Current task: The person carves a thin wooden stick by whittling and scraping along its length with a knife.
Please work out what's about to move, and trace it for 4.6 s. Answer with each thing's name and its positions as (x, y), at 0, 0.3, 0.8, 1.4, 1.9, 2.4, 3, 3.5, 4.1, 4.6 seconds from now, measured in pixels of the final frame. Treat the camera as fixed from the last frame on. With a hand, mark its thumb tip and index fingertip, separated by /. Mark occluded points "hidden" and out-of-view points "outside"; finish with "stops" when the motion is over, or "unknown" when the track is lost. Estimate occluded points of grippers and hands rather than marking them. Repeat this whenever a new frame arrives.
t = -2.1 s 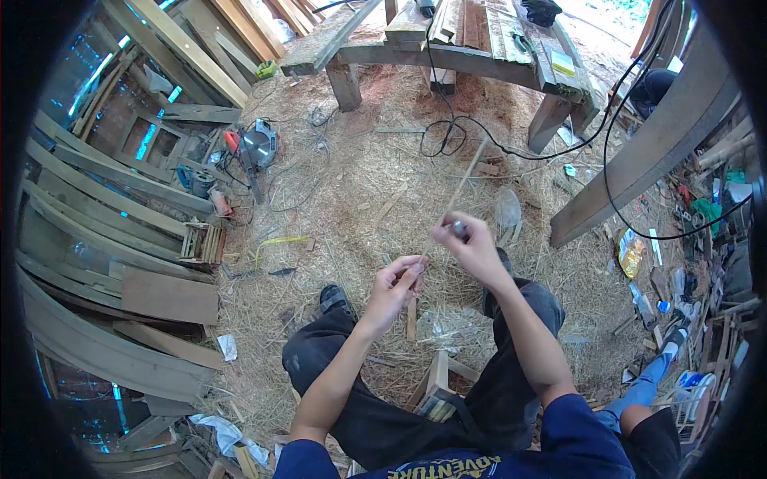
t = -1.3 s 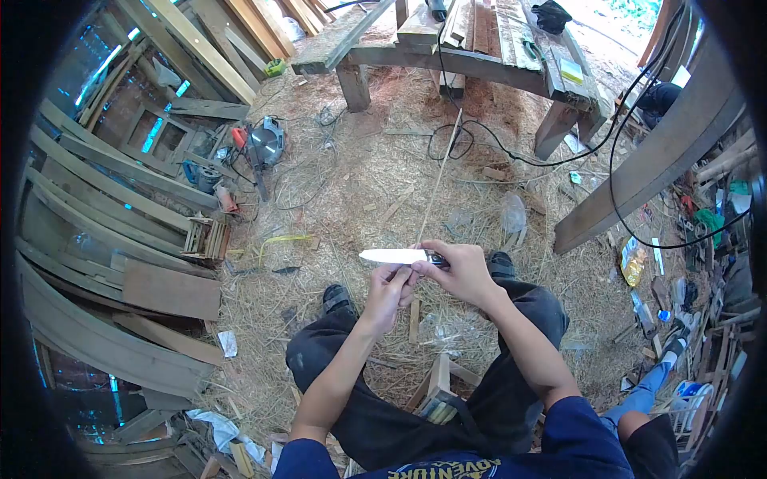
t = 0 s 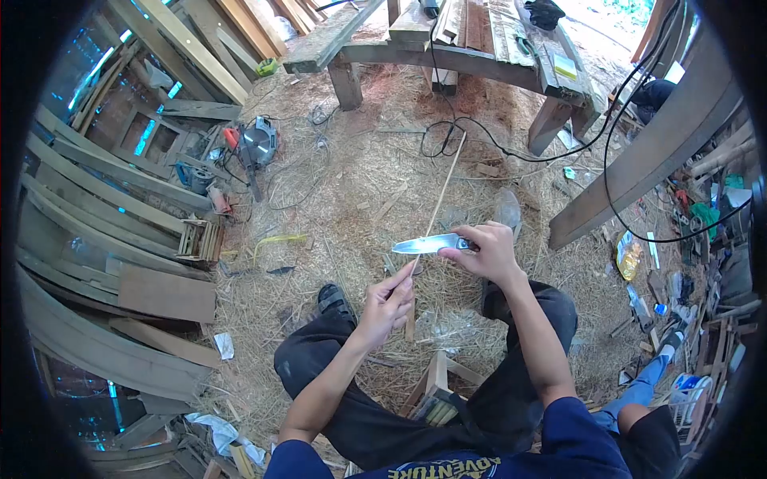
steel knife with dark handle: (436, 243) (441, 235) (408, 252) (461, 204) (408, 255) (431, 232) (420, 245) (398, 267) (403, 270) (413, 266)
thin wooden stick: (436, 208) (438, 208) (419, 204) (438, 230) (430, 219) (432, 228) (432, 219) (420, 207) (428, 208) (425, 213)
left hand: (409, 283)/(415, 263) (396, 283)/(410, 272) (405, 259)/(411, 268) (415, 279)/(428, 265) (406, 269)/(418, 260) (399, 281)/(413, 287) (401, 275)/(412, 259) (399, 262)/(408, 259) (410, 274)/(415, 263) (409, 271)/(414, 271)
right hand: (445, 250)/(459, 231) (447, 244)/(465, 230) (417, 261)/(431, 244) (460, 222)/(479, 213) (414, 266)/(432, 251) (442, 239)/(459, 232) (428, 257)/(449, 248) (408, 277)/(423, 262) (413, 281)/(424, 264) (420, 276)/(435, 257)

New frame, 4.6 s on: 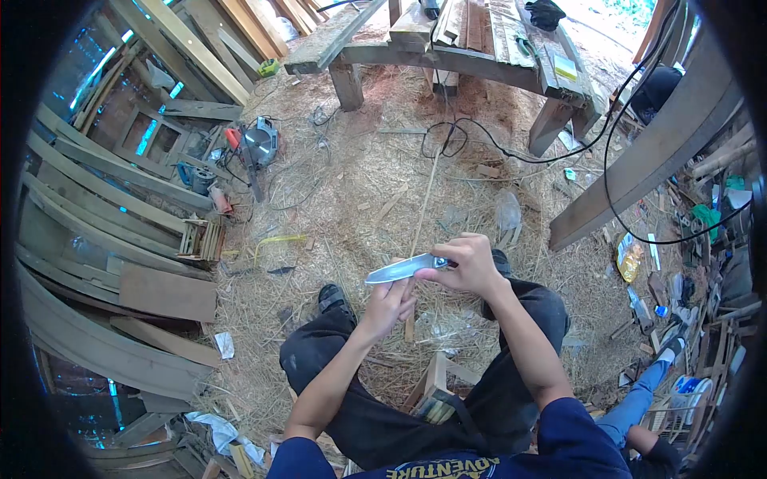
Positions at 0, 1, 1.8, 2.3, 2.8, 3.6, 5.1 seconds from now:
steel knife with dark handle: (411, 267) (410, 261) (522, 177) (399, 263) (412, 260) (411, 252) (461, 200)
thin wooden stick: (423, 214) (420, 228) (414, 227) (411, 226) (413, 242) (408, 267) (426, 258)
left hand: (407, 271)/(412, 272) (413, 267)/(417, 277) (409, 272)/(418, 279) (408, 252)/(414, 247) (411, 265)/(419, 258) (407, 259)/(414, 265) (413, 279)/(424, 254)
right hand: (418, 276)/(433, 258) (418, 275)/(437, 259) (522, 191)/(535, 203) (408, 273)/(420, 257) (418, 272)/(434, 252) (416, 264)/(439, 253) (465, 213)/(477, 209)

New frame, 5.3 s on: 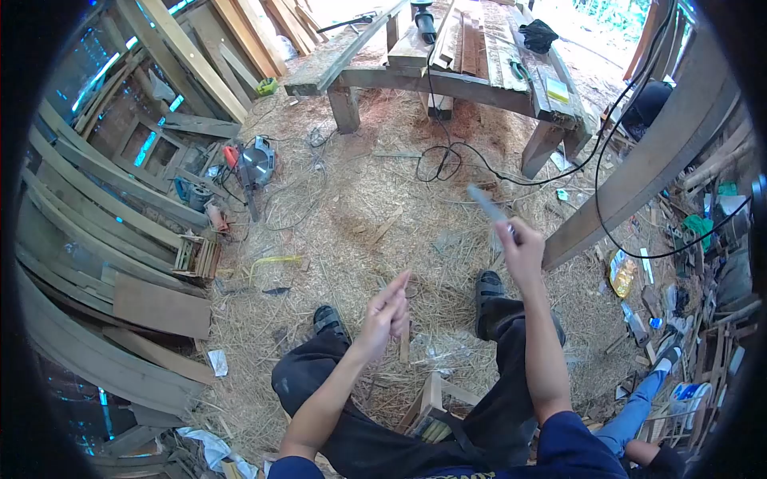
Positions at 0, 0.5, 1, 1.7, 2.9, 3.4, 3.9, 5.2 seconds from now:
steel knife with dark handle: (494, 213) (407, 278) (470, 210) (398, 282) (406, 284) (455, 236) (410, 272) (417, 266)
thin wooden stick: (406, 273) (419, 256) (413, 260) (405, 265) (414, 266) (411, 271) (402, 286) (389, 279)
left hand: (404, 295)/(409, 271) (408, 282)/(417, 270) (424, 315)/(439, 297) (403, 284)/(405, 265) (408, 288)/(411, 267) (406, 290)/(416, 273) (403, 278)/(406, 260) (398, 282)/(402, 262)
right hand: (491, 223)/(500, 230) (414, 290)/(418, 269) (471, 225)/(482, 226) (408, 295)/(420, 277) (416, 295)/(430, 280) (461, 242)/(482, 245) (420, 281)/(436, 269) (424, 276)/(443, 268)

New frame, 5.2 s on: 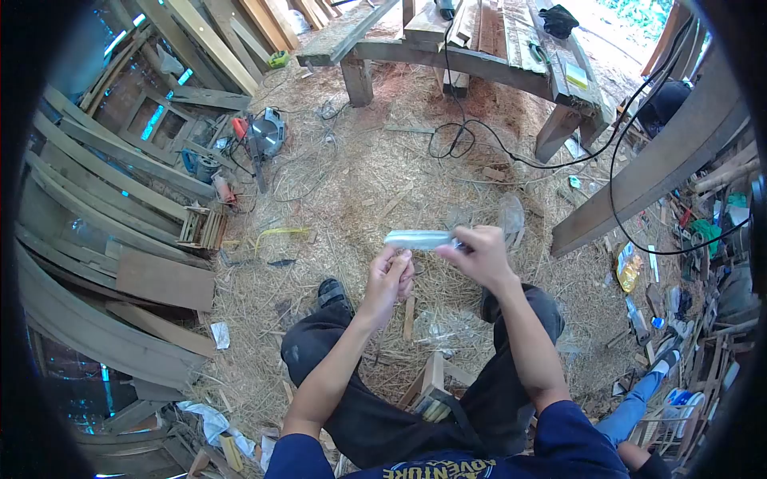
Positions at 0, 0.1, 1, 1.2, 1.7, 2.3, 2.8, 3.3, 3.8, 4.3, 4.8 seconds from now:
steel knife with dark handle: (429, 239) (410, 254) (507, 187) (440, 225) (413, 263) (510, 182) (416, 255) (467, 213) (429, 238) (416, 259) (509, 172)
thin wooden stick: (399, 251) (411, 241) (411, 269) (394, 275) (403, 283) (415, 266) (424, 241) (439, 262) (410, 255) (422, 243) (440, 268)
left hand: (408, 256)/(413, 235) (411, 257)/(415, 235) (414, 272)/(421, 256) (402, 259)/(406, 246) (417, 268)/(419, 250) (416, 269)/(422, 253) (422, 258)/(425, 234) (435, 272)/(443, 253) (413, 255)/(417, 232) (416, 261)/(420, 238) (425, 277)/(438, 260)
right hand: (435, 250)/(455, 243) (420, 266)/(437, 252) (505, 202)/(514, 210) (447, 237)/(459, 230) (422, 275)/(435, 253) (512, 196)/(521, 208) (425, 266)/(440, 251) (467, 224)/(483, 222) (440, 248)/(453, 241) (425, 270)/(443, 254) (513, 185)/(521, 197)

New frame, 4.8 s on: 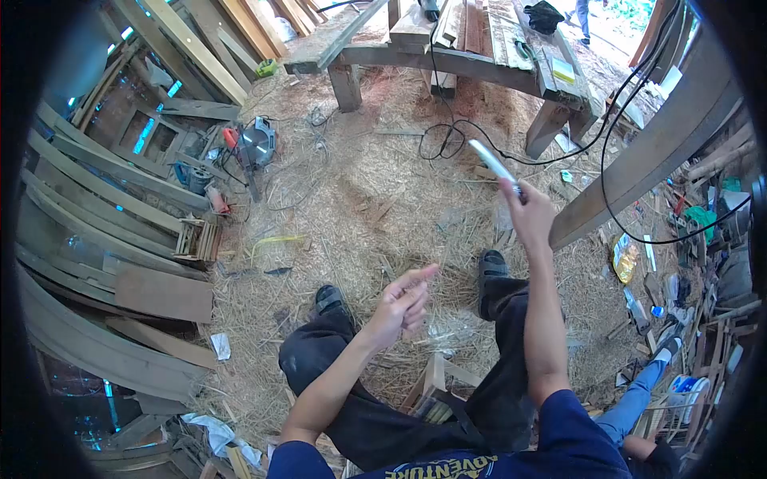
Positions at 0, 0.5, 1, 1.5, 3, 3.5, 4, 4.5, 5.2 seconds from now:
steel knife with dark handle: (499, 170) (435, 216) (450, 220) (431, 219) (402, 257) (404, 264) (414, 259) (475, 200) (430, 235)
thin wooden stick: (434, 269) (423, 256) (425, 251) (379, 225) (439, 163) (445, 163) (439, 174) (448, 195) (400, 221)
left hand: (419, 280)/(431, 261) (419, 264)/(426, 252) (407, 267)/(416, 252) (384, 243)/(347, 228) (406, 262)/(410, 251) (407, 265)/(409, 253) (404, 265)/(406, 266) (403, 285)/(414, 276) (399, 254)/(406, 247)
right hand: (503, 184)/(511, 195) (436, 233)/(449, 224) (449, 244)/(457, 242) (422, 247)/(423, 253) (414, 271)/(425, 253) (418, 275)/(429, 257) (426, 274)/(441, 253) (480, 216)/(500, 215) (440, 249)/(458, 237)

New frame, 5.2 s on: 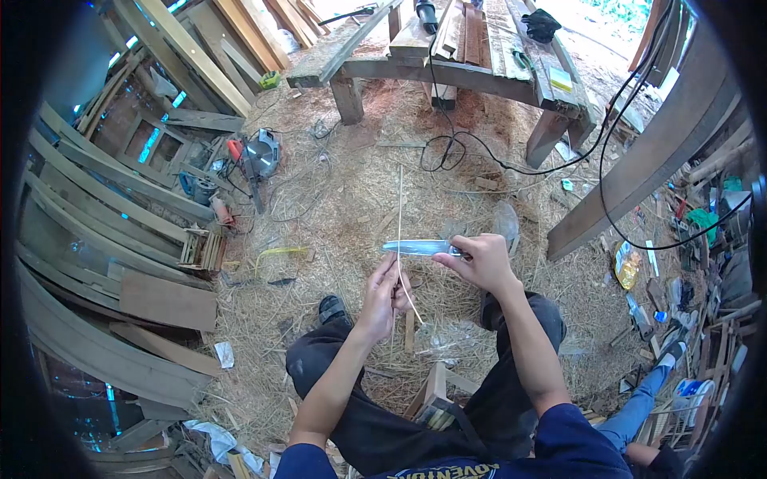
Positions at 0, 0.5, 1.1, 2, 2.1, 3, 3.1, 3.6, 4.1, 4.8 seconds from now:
steel knife with dark handle: (428, 247) (415, 268) (439, 245) (429, 260) (421, 261) (433, 239) (437, 232) (444, 219) (395, 269) (426, 275)
thin wooden stick: (399, 234) (431, 240) (429, 248) (431, 254) (430, 255) (404, 228) (405, 230) (393, 223) (408, 210) (447, 216)
left hand: (398, 265)/(404, 259) (417, 281)/(426, 282) (412, 293)/(423, 277) (411, 296)/(423, 283) (407, 297)/(419, 286) (398, 272)/(408, 255) (398, 274)/(410, 260) (392, 269)/(404, 261) (399, 271)/(406, 254) (425, 276)/(431, 264)
right hand: (438, 261)/(455, 249) (428, 279)/(440, 261) (448, 257)/(465, 252) (437, 271)/(458, 264) (436, 267)/(458, 259) (437, 250)/(460, 249) (439, 245)/(464, 247) (449, 233)/(467, 231) (404, 283)/(417, 270) (437, 286)/(441, 267)

